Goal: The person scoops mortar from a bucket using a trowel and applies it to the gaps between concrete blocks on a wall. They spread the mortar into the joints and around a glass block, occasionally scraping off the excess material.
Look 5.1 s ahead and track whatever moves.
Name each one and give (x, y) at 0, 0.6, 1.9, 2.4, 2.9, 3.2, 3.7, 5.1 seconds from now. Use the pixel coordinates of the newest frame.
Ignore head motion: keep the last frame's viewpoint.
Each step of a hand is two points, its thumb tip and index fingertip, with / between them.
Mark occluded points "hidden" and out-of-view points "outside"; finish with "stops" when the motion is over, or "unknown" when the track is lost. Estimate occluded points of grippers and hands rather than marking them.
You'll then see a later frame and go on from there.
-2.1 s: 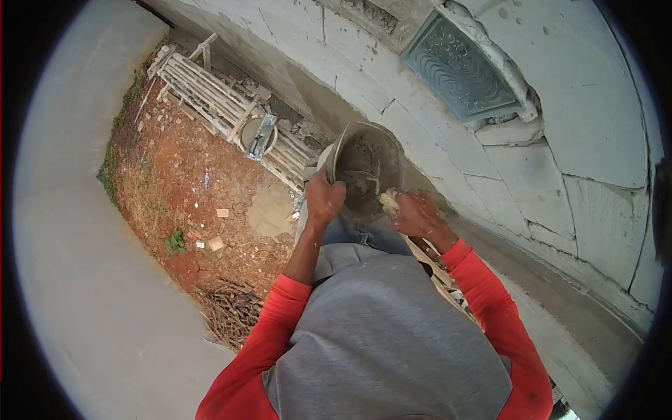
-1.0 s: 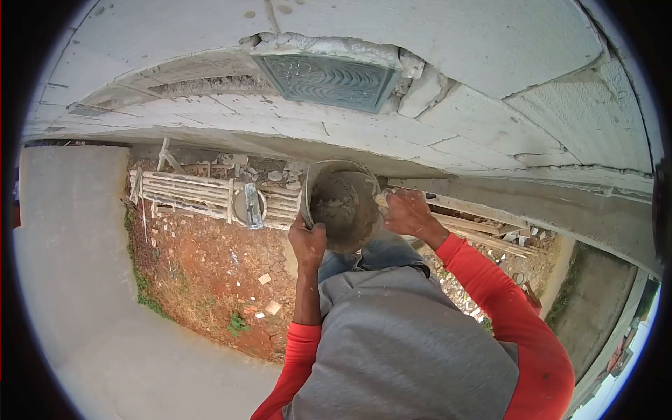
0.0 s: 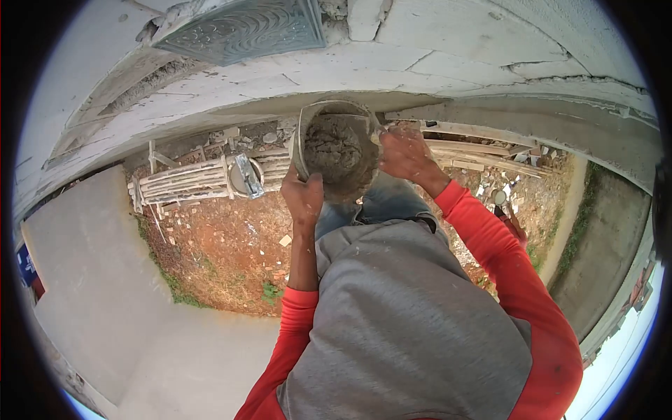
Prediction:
gray mortar bucket with wire handle: (338, 149) (372, 154) (311, 152) (309, 153) (323, 144) (331, 144) (329, 143) (313, 159)
steel trowel with wooden handle: (360, 135) (406, 156) (353, 144) (339, 150) (353, 167) (383, 135) (368, 160) (371, 96)
left hand: (313, 173)/(308, 155) (345, 171)/(342, 150) (294, 180)/(280, 159) (291, 181)/(280, 160) (306, 181)/(296, 160) (315, 178)/(301, 157) (312, 180)/(304, 161) (299, 192)/(294, 178)
right hand: (380, 159)/(382, 135) (400, 193)/(405, 188) (375, 174)/(383, 160) (371, 173)/(366, 157) (373, 183)/(376, 168) (404, 164)/(406, 150) (392, 178)/(397, 167) (395, 107)/(414, 109)

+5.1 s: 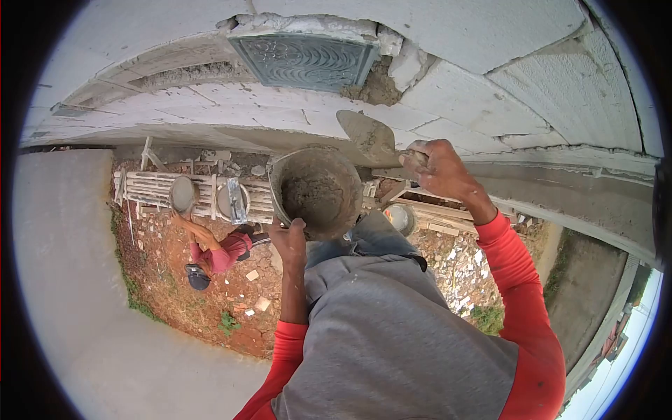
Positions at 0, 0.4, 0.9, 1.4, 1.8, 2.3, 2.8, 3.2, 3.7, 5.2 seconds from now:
gray mortar bucket with wire handle: (317, 193) (311, 195) (292, 208) (287, 207) (291, 204) (295, 204) (293, 207) (294, 205) (301, 202) (317, 195)
steel trowel with wooden handle: (386, 147) (408, 116) (415, 146) (423, 124) (422, 104) (452, 112) (417, 111) (443, 109) (446, 120) (390, 167)
left hand: (299, 221)/(296, 208) (295, 224)/(289, 208) (280, 239)/(272, 225) (277, 239)/(268, 224) (280, 234)/(272, 219) (282, 236)/(276, 222) (283, 238)/(276, 224) (283, 235)/(275, 222) (290, 233)/(283, 220) (301, 222)/(296, 203)
right hand: (405, 159)/(419, 164) (429, 151)/(436, 139) (445, 172)/(450, 165) (435, 158)/(441, 142) (438, 146)/(449, 142) (454, 156)/(459, 147) (428, 152)/(434, 148) (447, 153)/(455, 146) (449, 161)/(458, 148) (407, 182)/(420, 178)

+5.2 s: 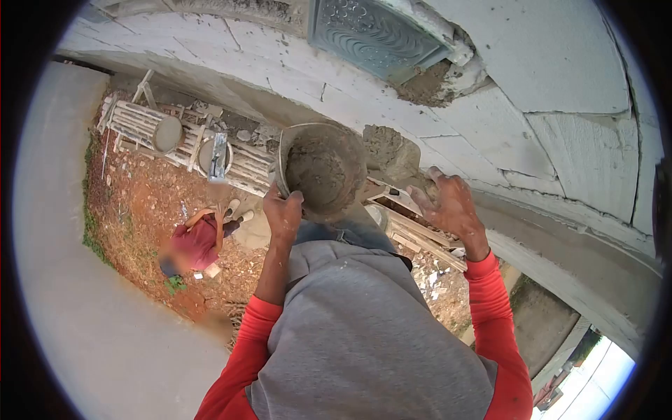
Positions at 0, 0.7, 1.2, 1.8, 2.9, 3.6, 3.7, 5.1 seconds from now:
gray mortar bucket with wire handle: (321, 171) (287, 180) (288, 175) (282, 173) (336, 169) (351, 171) (346, 171) (281, 177)
steel trowel with wooden handle: (406, 165) (457, 169) (469, 133) (471, 121) (355, 170) (397, 190) (401, 191) (475, 132)
left hand: (297, 194)/(297, 173) (268, 210)/(265, 197) (269, 205)/(265, 189) (262, 199)/(256, 182) (307, 190)/(309, 169) (321, 191)/(322, 169) (317, 192)/(318, 170) (260, 205)/(254, 187)
right hand: (420, 184)/(431, 184) (486, 185)/(485, 196) (474, 173)/(481, 166) (474, 171)/(482, 158) (355, 191)/(363, 187) (404, 213)/(409, 213) (410, 212)/(414, 212) (477, 172)/(483, 167)

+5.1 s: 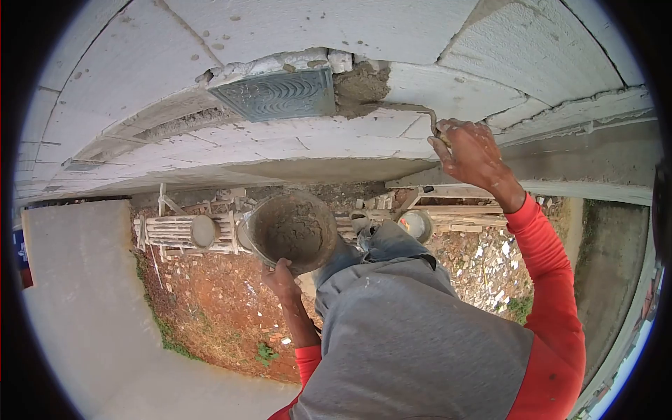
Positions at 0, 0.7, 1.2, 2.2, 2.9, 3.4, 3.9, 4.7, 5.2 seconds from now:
gray mortar bucket with wire handle: (293, 232) (291, 227) (295, 229) (294, 229) (292, 230) (293, 231) (295, 231) (324, 200) (301, 216)
steel trowel with wooden handle: (416, 109) (427, 76) (413, 122) (391, 113) (424, 73) (436, 98) (428, 79) (342, 208) (360, 206)
left hand: (286, 261)/(276, 249) (284, 256)/(275, 245) (288, 259)/(279, 246) (286, 258)/(276, 245) (286, 259)/(277, 247) (285, 263)/(277, 252) (288, 262)/(281, 252) (311, 234)/(304, 219) (294, 247)/(285, 232)
right hand: (439, 144)/(445, 135) (451, 110)/(459, 108) (433, 155)/(443, 152) (411, 144)/(425, 147) (445, 109)/(464, 121) (446, 134)/(451, 138) (440, 121)/(448, 126) (358, 218)/(371, 222) (419, 227)/(420, 192)

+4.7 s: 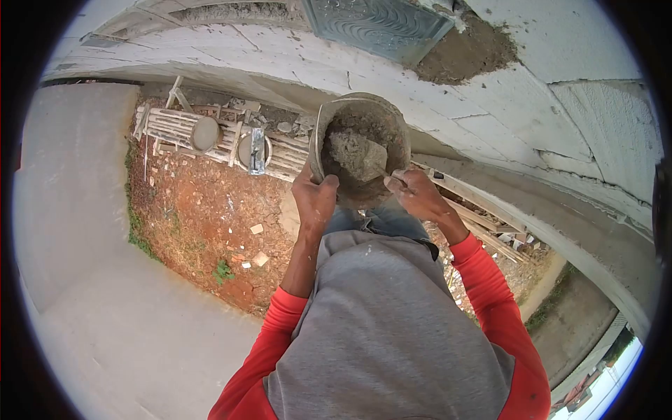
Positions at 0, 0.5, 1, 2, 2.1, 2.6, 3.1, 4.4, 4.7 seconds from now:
gray mortar bucket with wire handle: (361, 149) (327, 155) (291, 175) (279, 138) (278, 134) (276, 131) (273, 129) (311, 123) (284, 135)
steel trowel with wooden handle: (375, 165) (445, 188) (598, 79) (503, 10) (500, 20) (487, 28) (522, 55) (352, 146) (340, 130)
left hand: (334, 179)/(331, 159) (306, 185)/(302, 165) (282, 206)/(275, 192) (258, 163)/(254, 144) (256, 159)/(253, 141) (251, 155)/(249, 138) (253, 153)/(250, 138) (281, 147)/(282, 126) (262, 164)/(260, 145)
right hand: (389, 183)/(397, 191) (496, 240)/(506, 204) (640, 117)/(614, 147) (519, 77)/(537, 61) (511, 81)/(528, 70) (491, 89)/(511, 73) (519, 118)/(543, 103) (369, 164)/(378, 169) (385, 184)/(423, 154)

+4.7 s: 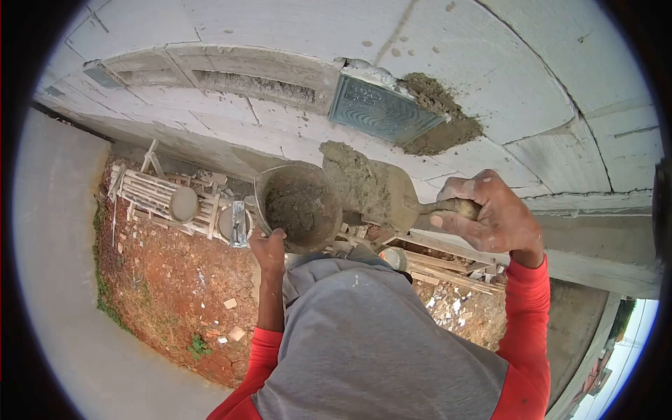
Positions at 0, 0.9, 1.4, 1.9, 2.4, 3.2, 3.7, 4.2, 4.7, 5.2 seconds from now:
gray mortar bucket with wire handle: (298, 207) (254, 227) (254, 213) (255, 215) (251, 219) (253, 210) (257, 209) (255, 213) (249, 219) (252, 214)
steel trowel with wooden handle: (399, 199) (468, 109) (430, 99) (408, 76) (440, 96) (461, 113) (460, 112) (442, 118) (435, 110) (435, 105)
left hand: (280, 233)/(275, 215) (243, 254)/(236, 240) (242, 239)/(237, 228) (244, 239)/(240, 230) (238, 243)/(234, 231) (239, 234)/(235, 223) (243, 233)/(239, 221) (243, 238)/(239, 227) (237, 243)/(233, 232) (239, 236)/(233, 225)
right hand: (436, 227)/(447, 209) (477, 165)/(484, 159) (447, 142)/(458, 126) (420, 129)/(434, 115) (442, 145)/(454, 129) (458, 160)/(470, 145) (461, 170)/(476, 149) (442, 174)/(456, 158) (438, 166)/(455, 151) (435, 161)/(450, 142)

